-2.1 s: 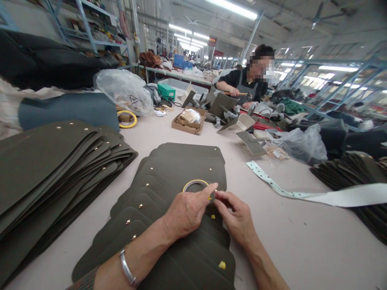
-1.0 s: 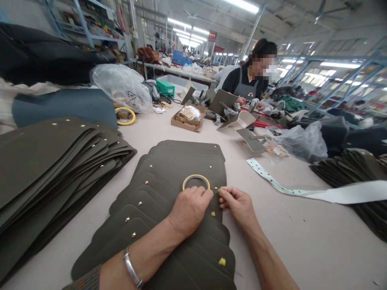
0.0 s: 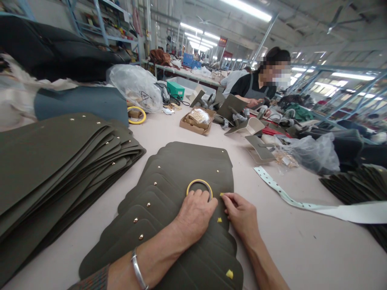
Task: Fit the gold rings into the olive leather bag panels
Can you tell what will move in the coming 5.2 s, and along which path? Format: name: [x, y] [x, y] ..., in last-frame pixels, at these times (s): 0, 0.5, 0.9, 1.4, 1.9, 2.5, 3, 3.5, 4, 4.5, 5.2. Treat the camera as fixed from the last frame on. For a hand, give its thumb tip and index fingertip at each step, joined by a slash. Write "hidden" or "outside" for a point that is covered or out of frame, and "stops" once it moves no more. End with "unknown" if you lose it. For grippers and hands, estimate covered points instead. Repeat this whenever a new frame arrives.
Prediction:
left hand: [209, 206]/[210, 209] [210, 200]/[211, 202] [215, 205]/[225, 188] [212, 202]/[212, 204] [208, 202]/[208, 204] [208, 202]/[209, 205] [207, 203]/[209, 205] [206, 204]/[207, 206] [212, 204]/[214, 206] [214, 205]/[220, 189] [216, 203]/[213, 207]
right hand: [223, 197]/[221, 199] [220, 210]/[217, 216] [223, 203]/[216, 198] [221, 205]/[217, 207] [222, 194]/[221, 196] [220, 194]/[222, 191] [218, 192]/[216, 195] [219, 201]/[216, 206] [219, 204]/[222, 202] [221, 204]/[216, 202] [227, 189]/[226, 191]

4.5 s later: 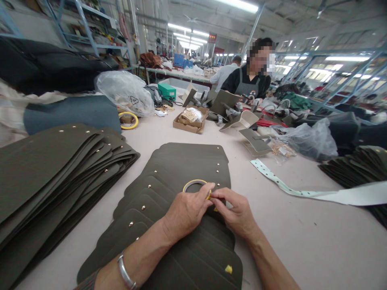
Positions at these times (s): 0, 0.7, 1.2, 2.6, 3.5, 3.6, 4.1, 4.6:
left hand: [209, 202]/[214, 185] [211, 199]/[209, 203] [208, 203]/[208, 205] [208, 198]/[214, 180] [210, 196]/[209, 201] [212, 198]/[211, 203] [209, 204]/[208, 207] [209, 204]/[209, 206]
right hand: [215, 200]/[210, 198] [222, 184]/[221, 186] [218, 185]/[216, 187] [219, 192]/[217, 187] [214, 191]/[214, 196] [220, 188]/[220, 191] [222, 192]/[221, 194] [219, 194]/[215, 194]

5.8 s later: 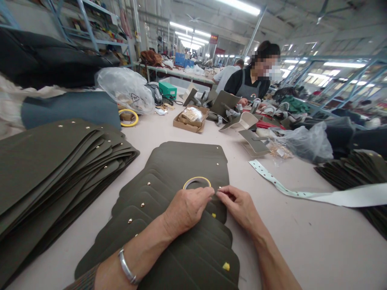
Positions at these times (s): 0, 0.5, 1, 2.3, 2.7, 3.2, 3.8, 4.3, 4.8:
left hand: [208, 199]/[214, 195] [209, 199]/[214, 189] [210, 197]/[209, 202] [206, 199]/[206, 202] [209, 198]/[208, 201] [210, 199]/[216, 181] [207, 196]/[208, 199] [210, 197]/[209, 200] [206, 199]/[207, 202]
right hand: [219, 194]/[217, 197] [215, 198]/[211, 200] [214, 196]/[214, 201] [220, 188]/[218, 191] [219, 196]/[217, 201] [217, 196]/[212, 192] [217, 197]/[213, 199] [221, 184]/[221, 187] [219, 186]/[217, 187]

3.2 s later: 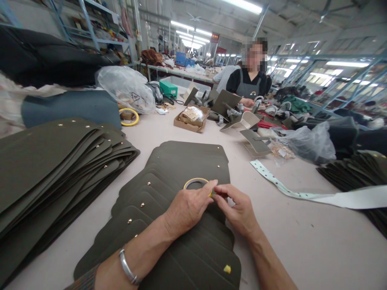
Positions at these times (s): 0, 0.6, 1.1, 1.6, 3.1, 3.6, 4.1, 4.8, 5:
yellow tape roll: [197, 190] [197, 188] [199, 189] [196, 187] hidden hidden hidden [195, 173] [195, 175]
left hand: [211, 199]/[217, 181] [208, 197]/[208, 199] [211, 197]/[210, 201] [207, 200]/[207, 202] unknown
right hand: [218, 197]/[213, 193] [218, 197]/[214, 200] [222, 184]/[222, 187] [220, 186]/[218, 187] unknown

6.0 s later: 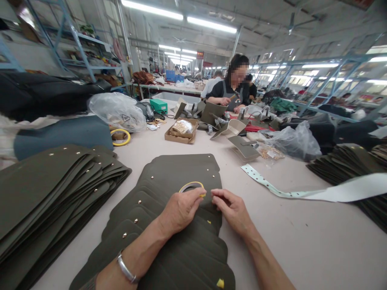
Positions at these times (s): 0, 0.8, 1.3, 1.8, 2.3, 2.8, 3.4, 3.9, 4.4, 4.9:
yellow tape roll: [192, 193] [190, 194] [194, 195] [186, 192] [186, 193] [182, 193] [189, 193] [191, 190] [195, 191] [186, 189]
left hand: [200, 200]/[207, 193] [201, 202]/[204, 203] [204, 203]/[204, 209] [196, 201]/[199, 205] [194, 203]/[198, 204] [196, 199]/[197, 201] [202, 200]/[207, 184] [200, 197]/[205, 198] [202, 199]/[202, 204] [195, 199]/[199, 200]
right hand: [215, 198]/[210, 194] [211, 202]/[207, 205] [211, 193]/[212, 196] [212, 192]/[211, 195] [214, 194]/[213, 197] [210, 196]/[210, 201] [209, 200]/[204, 196] [209, 199]/[204, 200] [214, 192]/[214, 195] [215, 199]/[215, 202]

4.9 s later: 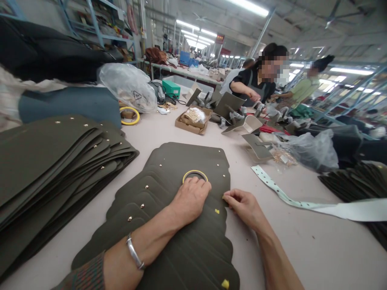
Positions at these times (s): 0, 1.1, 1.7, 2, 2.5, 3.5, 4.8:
yellow tape roll: [195, 180] [201, 184] [203, 187] [201, 186] stops
left hand: [204, 193]/[208, 194] [212, 193]/[214, 194] [214, 198]/[219, 191] [213, 195]/[212, 198] [209, 196]/[209, 198] [210, 201]/[211, 199] [211, 195]/[215, 195]
right hand: [225, 196]/[223, 199] [223, 205]/[222, 212] [221, 197]/[216, 199] [220, 197]/[217, 199] [229, 189]/[228, 194] [224, 189]/[222, 192] [221, 196]/[215, 198]

